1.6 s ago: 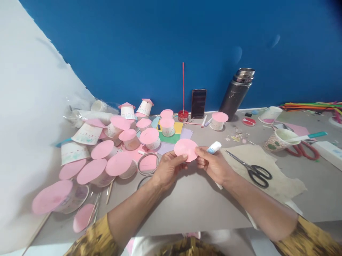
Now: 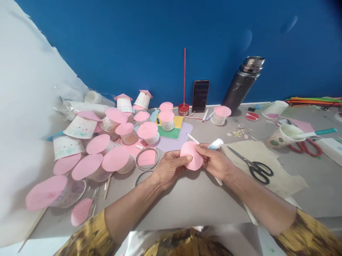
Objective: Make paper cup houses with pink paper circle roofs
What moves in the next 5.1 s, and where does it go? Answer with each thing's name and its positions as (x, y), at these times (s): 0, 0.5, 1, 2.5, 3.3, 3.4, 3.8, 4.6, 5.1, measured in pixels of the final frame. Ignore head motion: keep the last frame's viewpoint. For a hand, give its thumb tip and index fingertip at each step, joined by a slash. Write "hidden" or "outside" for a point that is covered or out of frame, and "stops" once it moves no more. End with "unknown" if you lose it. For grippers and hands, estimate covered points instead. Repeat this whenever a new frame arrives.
pink paper circle roof: (191, 156) (192, 148) (197, 157) (195, 154) (189, 150) (189, 152) (186, 160) (180, 157) (180, 157)
white and blue glue stick: (215, 145) (220, 143) (222, 148) (219, 145) (221, 145) (220, 145) (210, 140) (209, 131) (206, 133)
left hand: (195, 156)/(197, 157) (193, 155)/(195, 154) (198, 166)/(197, 164) (196, 161)/(193, 158) (184, 147)/(184, 151) (183, 146)/(182, 149) (184, 156)/(183, 148) (149, 198)/(156, 196) (147, 197)/(153, 196)
right hand: (197, 145)/(204, 155) (201, 141)/(205, 152) (198, 152)/(204, 158) (198, 148)/(201, 154) (200, 146)/(204, 155) (197, 148)/(201, 154) (199, 147)/(201, 141) (208, 133)/(208, 132) (205, 137)/(207, 137)

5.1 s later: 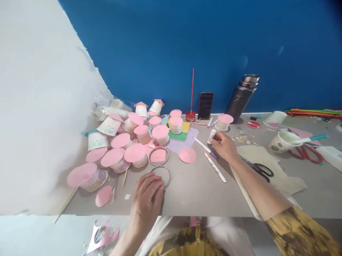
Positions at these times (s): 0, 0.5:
left hand: (160, 185)/(165, 185) (168, 186)/(173, 187)

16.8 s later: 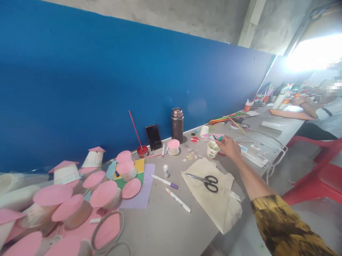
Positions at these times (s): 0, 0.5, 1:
right hand: (216, 141)/(219, 144) (216, 142)/(219, 145) (222, 158)/(224, 157)

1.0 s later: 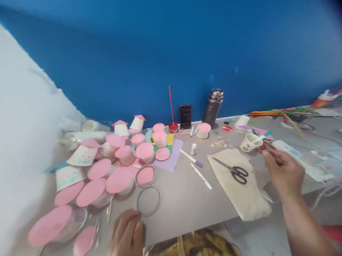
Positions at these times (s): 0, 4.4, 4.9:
left hand: (136, 224)/(142, 224) (103, 128)/(99, 125) unknown

